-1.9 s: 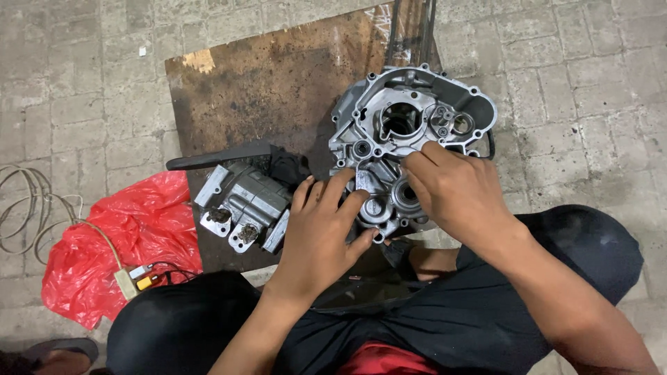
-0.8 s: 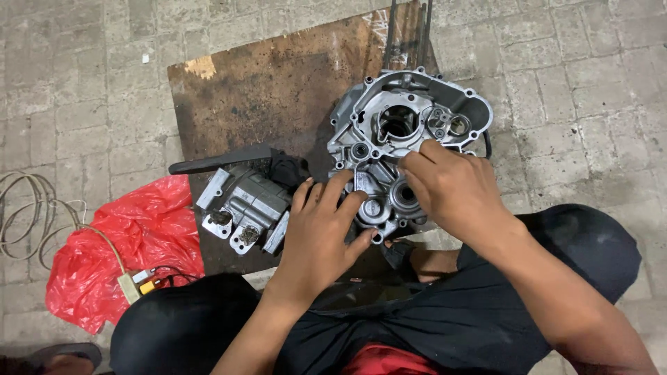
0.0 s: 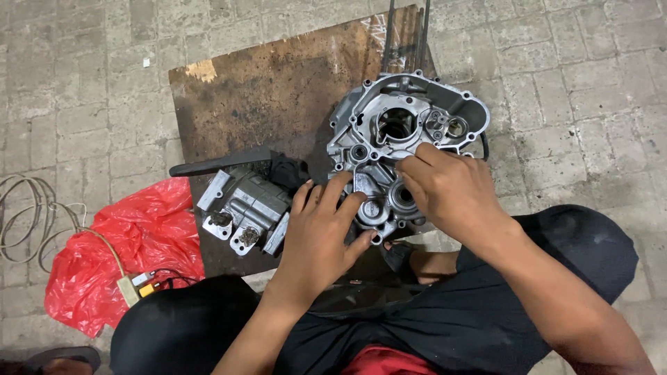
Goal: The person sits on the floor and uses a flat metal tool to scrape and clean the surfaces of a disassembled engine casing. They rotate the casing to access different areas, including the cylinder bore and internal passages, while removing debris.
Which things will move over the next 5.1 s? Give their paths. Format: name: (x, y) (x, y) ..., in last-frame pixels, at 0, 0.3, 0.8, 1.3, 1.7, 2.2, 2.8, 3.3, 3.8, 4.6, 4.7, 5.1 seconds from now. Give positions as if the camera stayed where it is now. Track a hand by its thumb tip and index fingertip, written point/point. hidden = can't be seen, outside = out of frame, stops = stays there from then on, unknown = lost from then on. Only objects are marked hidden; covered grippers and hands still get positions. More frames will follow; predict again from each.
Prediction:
flat metal scraper blade: (400, 172) (398, 171) (398, 172) (410, 169) (403, 170) (409, 168) (404, 174) (389, 176) (379, 174) (386, 171) (387, 167) (386, 179)
right hand: (403, 169)/(411, 180) (401, 175)/(409, 179) (403, 180)/(407, 180) (406, 173)/(405, 171) (404, 173)/(400, 174) (411, 175)/(406, 174) (404, 179)/(405, 179) (393, 184)/(392, 183) (387, 183)/(377, 176) (386, 173)/(380, 166) (387, 170)/(381, 169) (384, 185)/(377, 179)

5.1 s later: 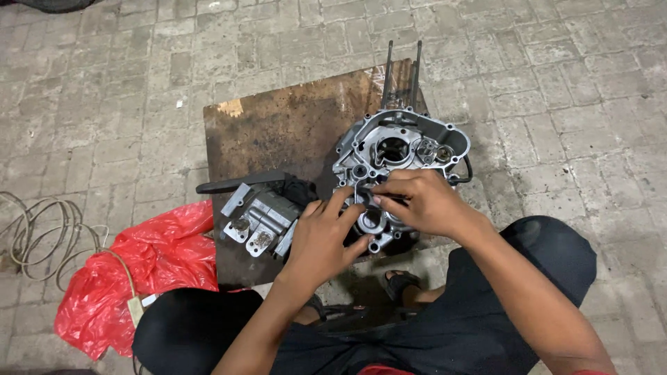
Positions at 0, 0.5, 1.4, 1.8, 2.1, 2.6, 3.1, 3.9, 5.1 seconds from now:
flat metal scraper blade: (384, 196) (383, 187) (386, 193) (420, 222) (415, 233) (412, 230) (410, 235) (411, 239) (390, 188)
left hand: (369, 235)/(363, 209) (364, 235)/(359, 208) (364, 233)/(363, 172) (359, 240)/(357, 182) (358, 238)/(357, 187) (358, 237)/(358, 189) (358, 239)/(358, 189) (360, 236)/(358, 187) (357, 224)/(350, 173)
right hand: (382, 201)/(376, 196) (383, 193)/(376, 184) (389, 196)/(384, 195) (417, 215)/(413, 219) (419, 240)/(417, 238) (416, 235)/(412, 236) (411, 235)/(408, 237) (410, 242)/(409, 245) (400, 195)/(399, 191)

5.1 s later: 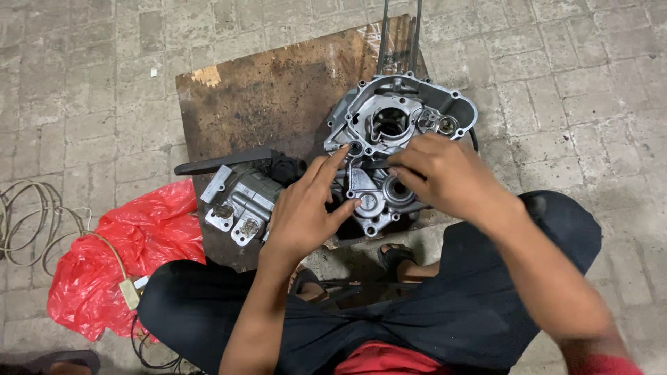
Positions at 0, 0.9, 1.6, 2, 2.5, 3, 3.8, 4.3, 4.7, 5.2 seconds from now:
flat metal scraper blade: (388, 164) (391, 167) (382, 168) (379, 172) (402, 148) (398, 150) (375, 169) (387, 161) (429, 136) (449, 122)
left hand: (353, 204)/(343, 148) (352, 204)/(347, 152) (354, 203)/(348, 153) (354, 203)/(350, 153) (354, 204)/(350, 168) stops
right hand: (399, 171)/(398, 166) (401, 174)/(412, 174) (395, 177)/(406, 179) (390, 180)/(400, 182) (412, 150)/(406, 150) (403, 157)/(398, 153) (381, 186)/(385, 182) (391, 161)/(397, 167) (432, 134)/(434, 137) (451, 128)/(455, 117)

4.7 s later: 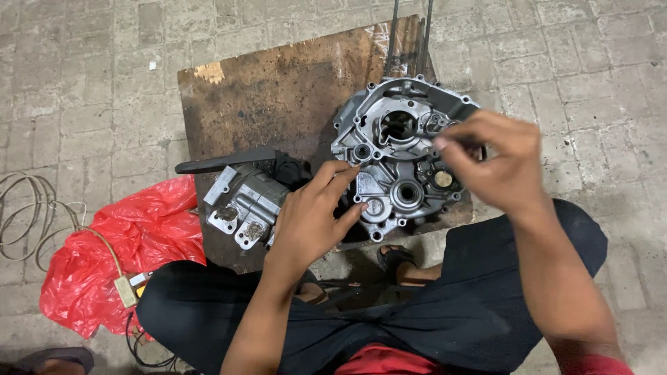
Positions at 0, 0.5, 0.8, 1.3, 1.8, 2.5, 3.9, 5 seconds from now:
flat metal scraper blade: (438, 140) (458, 126) (398, 182) (401, 183) (394, 179) (385, 174) (360, 160) (363, 160)
left hand: (359, 207)/(356, 172) (367, 206)/(356, 166) (367, 207)/(362, 172) (356, 198)/(356, 200) (337, 176)/(334, 194) (348, 185)/(343, 187) (321, 164)/(327, 157) (319, 164)/(332, 158)
right hand: (440, 138)/(442, 140) (460, 132)/(465, 121) (401, 188)/(399, 185) (410, 185)/(409, 182) (401, 182)/(397, 181) (393, 178)/(387, 175) (371, 161)/(366, 162) (373, 161)/(365, 163)

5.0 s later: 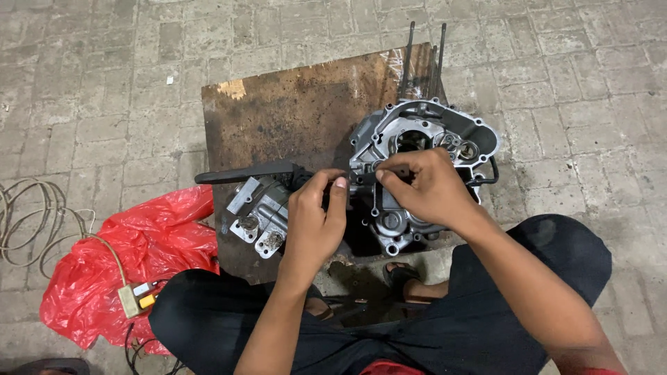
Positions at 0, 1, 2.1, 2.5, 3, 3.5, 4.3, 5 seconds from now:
left hand: (337, 178)/(348, 173) (348, 186)/(352, 187) (333, 177)/(339, 181) (338, 177)/(343, 184) (338, 179)/(340, 184) (341, 180)/(343, 186) (341, 179)/(343, 185) (353, 188)/(343, 174)
right hand: (387, 178)/(379, 179) (388, 176)/(381, 171) (375, 173)/(371, 172) (382, 173)/(377, 173) (378, 171)/(373, 172) (377, 172)/(376, 172) (376, 170)/(376, 172) (386, 174)/(383, 175)

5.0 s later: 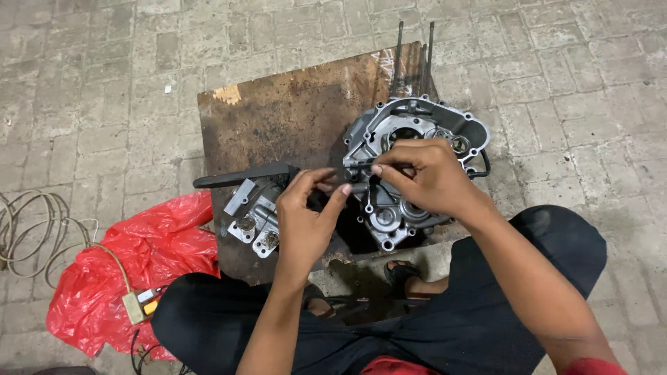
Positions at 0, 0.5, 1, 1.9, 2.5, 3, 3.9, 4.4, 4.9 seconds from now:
flat metal scraper blade: (372, 166) (381, 168) (372, 159) (357, 160) (355, 155) (354, 151) (395, 158) (441, 141) (450, 176)
left hand: (346, 185)/(336, 172) (345, 187)/(348, 181) (327, 177)/(340, 177) (327, 174)/(338, 184) (311, 173)/(335, 191) (319, 169)/(335, 178) (331, 184)/(338, 187) (342, 190)/(333, 199) (363, 205)/(345, 205)
right hand: (378, 170)/(375, 171) (386, 171)/(383, 173) (371, 162)/(369, 159) (361, 161)/(374, 160) (359, 152)/(363, 160) (375, 147)/(384, 143) (404, 163)/(403, 164) (447, 150)/(444, 148) (451, 185)/(456, 181)

